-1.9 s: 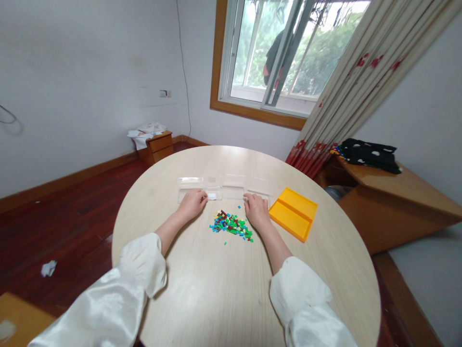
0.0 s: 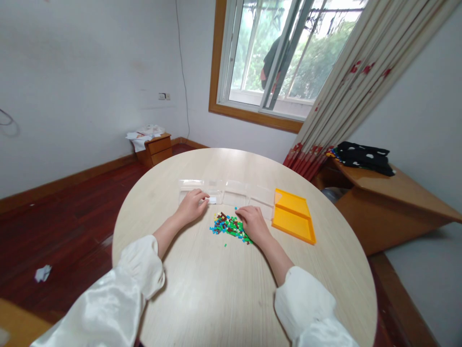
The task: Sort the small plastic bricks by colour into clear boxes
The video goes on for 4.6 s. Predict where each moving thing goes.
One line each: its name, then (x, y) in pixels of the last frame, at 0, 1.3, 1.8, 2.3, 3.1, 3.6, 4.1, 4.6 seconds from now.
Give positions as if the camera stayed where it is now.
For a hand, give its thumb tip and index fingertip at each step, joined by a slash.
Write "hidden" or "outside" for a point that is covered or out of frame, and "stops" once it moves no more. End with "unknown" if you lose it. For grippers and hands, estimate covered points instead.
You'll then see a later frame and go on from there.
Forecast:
left hand: (207, 200)/(209, 200) (225, 237)/(230, 222) (227, 226)/(231, 229) (223, 228)/(226, 216) (223, 231)/(226, 234) (222, 215)/(223, 219) (220, 214)/(220, 218) (222, 218)/(223, 222)
right hand: (241, 216)/(234, 215) (234, 238)/(230, 227) (238, 230)/(231, 230) (240, 227)/(236, 223) (238, 235)/(233, 236) (238, 230)/(229, 226) (235, 235)/(229, 235) (237, 230)/(228, 227)

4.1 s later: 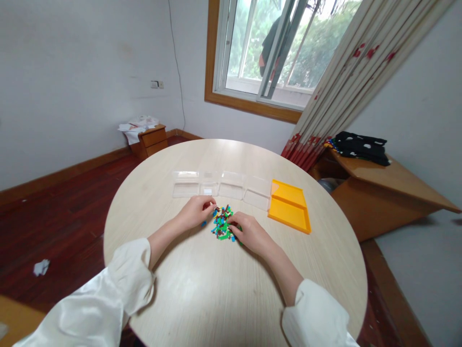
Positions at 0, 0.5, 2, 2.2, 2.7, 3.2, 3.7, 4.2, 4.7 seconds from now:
small green brick: hidden hidden (258, 190) (258, 189) (261, 190) (245, 204) (238, 205) stops
left hand: (215, 206)/(215, 210) (217, 210)/(219, 214) (216, 210)/(218, 214) (216, 210)/(218, 214) (213, 208)/(216, 211) (213, 210)/(219, 210) (214, 213)/(218, 214) (213, 212)/(217, 214) (221, 214)/(222, 216)
right hand: (231, 227)/(225, 228) (233, 222)/(224, 219) (258, 204)/(254, 193) (258, 204)/(254, 192) (258, 205)/(255, 191) (248, 206)/(245, 206) (238, 208)/(235, 206) stops

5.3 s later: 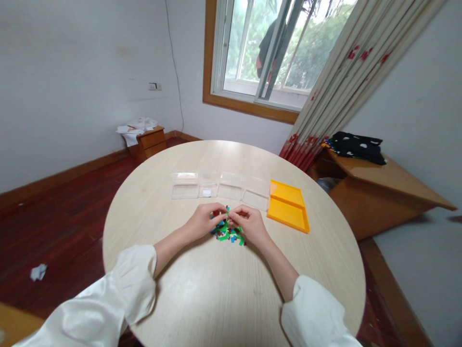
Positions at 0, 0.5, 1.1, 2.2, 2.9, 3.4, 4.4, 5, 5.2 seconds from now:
small clear box with white label: (208, 185) (208, 185) (208, 185) (208, 185) (208, 185) (207, 188) (320, 220) (301, 205) (299, 205)
small green brick: (227, 213) (208, 190) hidden (182, 199) stops
left hand: (227, 215)/(228, 216) (204, 194)/(204, 193) (182, 189)/(185, 188) (225, 216)/(227, 217) (180, 188)/(183, 188) (181, 191)/(182, 194) (193, 195)/(192, 195) stops
right hand: (227, 213)/(228, 216) (246, 213)/(240, 214) (243, 220)/(240, 223) (230, 217)/(227, 218) (225, 203)/(219, 198) (216, 193)/(214, 196) (326, 233)/(323, 233) (309, 219)/(305, 219) (306, 215)/(303, 208)

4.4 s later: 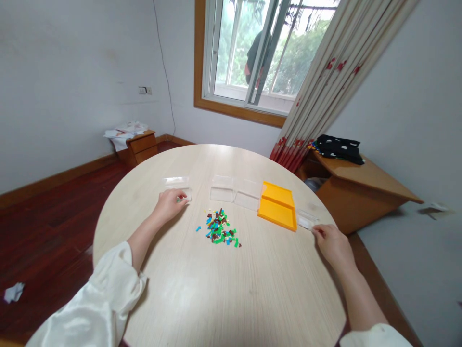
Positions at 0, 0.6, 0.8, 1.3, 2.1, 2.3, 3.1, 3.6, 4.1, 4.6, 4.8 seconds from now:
clear plastic box: (177, 187) (176, 188) (174, 187) (178, 186) (181, 192) (184, 194) stops
small clear box with white label: (308, 218) (290, 205) (289, 204) (292, 208) stops
clear plastic box: (222, 189) (222, 189) (222, 189) (210, 184) (215, 191) stops
clear plastic box: (248, 194) (248, 194) (248, 194) (236, 185) (238, 192) stops
left hand: (187, 200)/(186, 199) (186, 199)/(188, 199) (186, 198)/(188, 199) (186, 199)/(192, 199) (188, 194)/(190, 197) (178, 186)/(180, 195) (190, 193)/(190, 199) (193, 204)/(193, 205) (216, 220)/(216, 223) (198, 202)/(200, 204) (187, 200)/(189, 202)
right hand: (315, 230)/(312, 231) (299, 218)/(295, 218) (295, 214)/(293, 208) (224, 201)/(219, 191) (224, 228)/(221, 228) (222, 232)/(216, 232) (226, 224)/(223, 226) (227, 222)/(225, 224) (219, 223)/(215, 224) (226, 224)/(227, 228) (223, 230)/(227, 233)

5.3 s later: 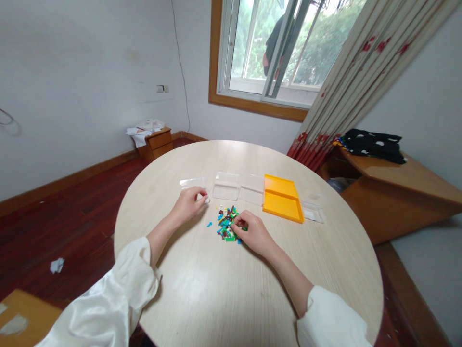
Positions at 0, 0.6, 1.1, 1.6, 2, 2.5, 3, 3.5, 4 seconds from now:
left hand: (206, 197)/(208, 199) (224, 216)/(227, 217) (193, 196)/(196, 195) (197, 196)/(200, 196) (206, 198)/(208, 199) (227, 219)/(228, 216) (222, 212)/(223, 213) (196, 194)/(197, 194) (201, 196)/(203, 196)
right hand: (234, 225)/(235, 228) (232, 215)/(230, 220) (242, 215)/(233, 212) (242, 216)/(236, 216) (242, 216)/(239, 219) (232, 217)/(228, 220) (240, 214)/(234, 214) stops

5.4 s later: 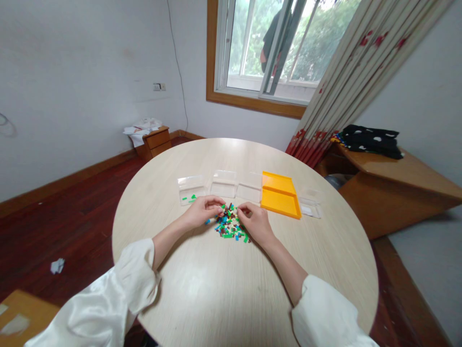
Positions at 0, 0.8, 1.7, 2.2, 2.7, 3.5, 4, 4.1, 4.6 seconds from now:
small green brick: (238, 208) (227, 214) (209, 201) (201, 196) hidden hidden hidden hidden hidden
left hand: (225, 211)/(226, 206) (229, 218)/(227, 220) (192, 191)/(195, 193) (193, 192)/(196, 192) (203, 197)/(206, 198) (205, 197)/(208, 199) (206, 197)/(208, 201) stops
right hand: (239, 210)/(236, 213) (232, 216)/(227, 218) (239, 214)/(229, 210) (238, 214)/(231, 211) (235, 213)/(230, 211) (237, 213)/(233, 214) stops

